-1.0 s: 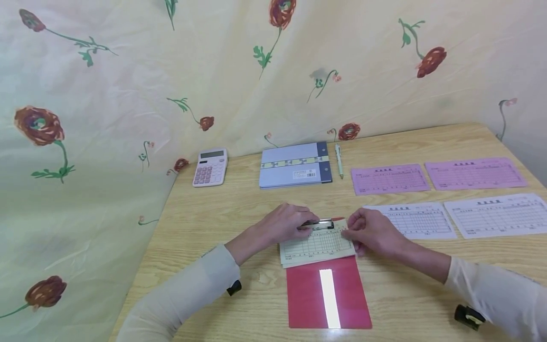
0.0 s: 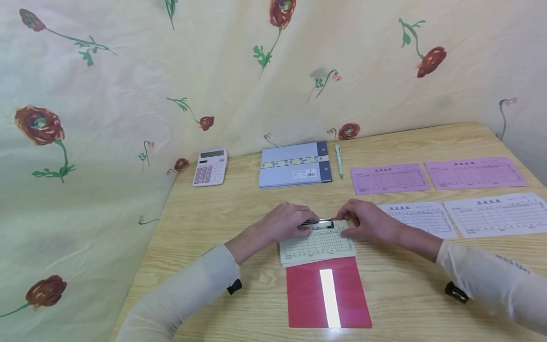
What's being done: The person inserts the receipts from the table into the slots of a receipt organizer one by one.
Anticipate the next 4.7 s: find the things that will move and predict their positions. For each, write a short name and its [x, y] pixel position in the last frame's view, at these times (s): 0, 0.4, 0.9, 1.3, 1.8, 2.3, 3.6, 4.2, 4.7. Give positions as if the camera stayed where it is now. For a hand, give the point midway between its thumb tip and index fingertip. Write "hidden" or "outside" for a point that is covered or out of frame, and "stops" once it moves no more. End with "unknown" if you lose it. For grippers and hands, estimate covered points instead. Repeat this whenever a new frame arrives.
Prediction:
right hand: [348, 228] [348, 235] [346, 221] [347, 223] [349, 224] [350, 224] [353, 217] [387, 172] [417, 159]

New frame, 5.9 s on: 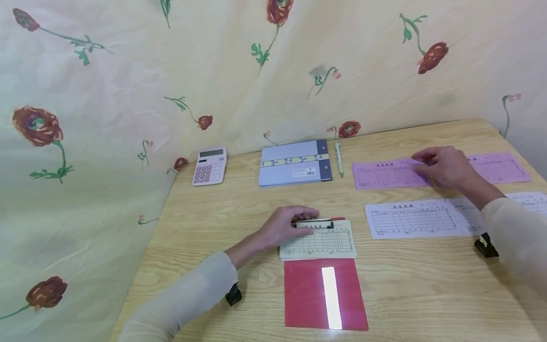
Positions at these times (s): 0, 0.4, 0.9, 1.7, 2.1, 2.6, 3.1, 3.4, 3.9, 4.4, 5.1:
pink receipt: [391, 174] [392, 172] [396, 165] [379, 156] [355, 196] [343, 246] [322, 261] [319, 258] [318, 255] [317, 251] [318, 247]
red clipboard receipt organizer: [322, 272] [322, 272] [322, 272] [322, 272] [322, 272] [322, 272] [322, 272] [318, 291] [318, 285] [319, 279] [321, 275]
right hand: [423, 163] [426, 162] [429, 151] [412, 140] [383, 169] [363, 215] [347, 237] stops

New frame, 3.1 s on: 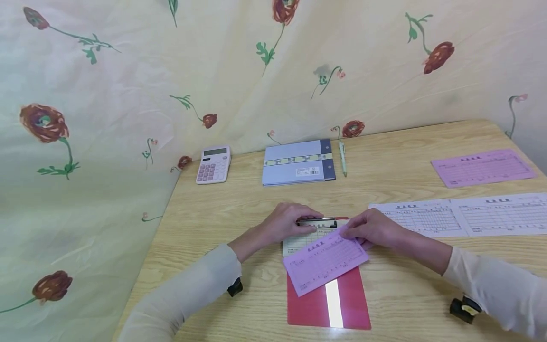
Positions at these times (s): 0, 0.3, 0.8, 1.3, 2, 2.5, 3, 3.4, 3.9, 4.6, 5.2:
pink receipt: [326, 260] [322, 257] [321, 254] [320, 250] [321, 246] [321, 243] stops
red clipboard receipt organizer: [326, 293] [324, 287] [324, 282] [324, 276] [326, 273] stops
right hand: [351, 236] [351, 235] [351, 234] [353, 234] [353, 233] [354, 231] [355, 230] [355, 230] [355, 229] [356, 229] [386, 186]

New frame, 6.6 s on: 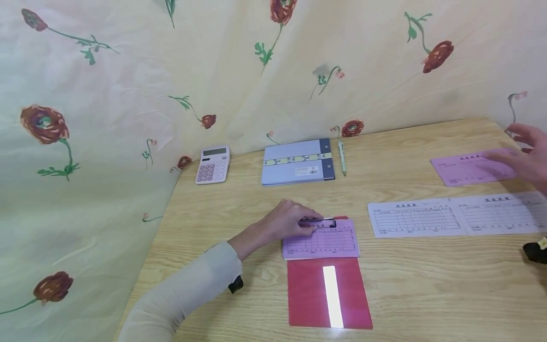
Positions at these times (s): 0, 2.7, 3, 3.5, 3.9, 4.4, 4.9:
pink receipt: [479, 167] [477, 155] [472, 151] [450, 141] [422, 140] [390, 165] [354, 233]
right hand: [510, 135] [517, 137] [511, 132] [484, 122] [456, 121] [418, 143] [375, 201]

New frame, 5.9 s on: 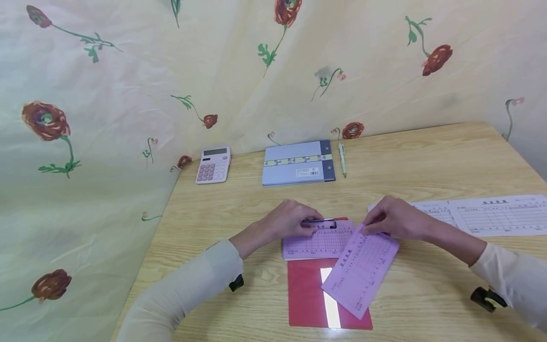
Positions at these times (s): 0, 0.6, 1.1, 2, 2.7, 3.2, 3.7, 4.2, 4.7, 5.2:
pink receipt: [361, 269] [342, 267] [336, 259] [326, 254] [323, 250] [323, 247] [322, 242] stops
red clipboard receipt organizer: [323, 273] [323, 273] [323, 273] [327, 285] [328, 277] [329, 274] stops
right hand: [370, 233] [363, 236] [362, 236] [359, 236] [359, 237] [359, 236] [359, 234] stops

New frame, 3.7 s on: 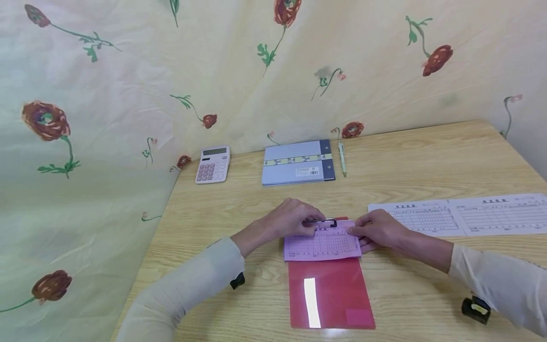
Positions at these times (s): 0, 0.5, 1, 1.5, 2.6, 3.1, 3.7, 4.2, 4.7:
right hand: [359, 234] [358, 233] [356, 233] [356, 232] [359, 199] [391, 185] [434, 186] [439, 197] [442, 203]

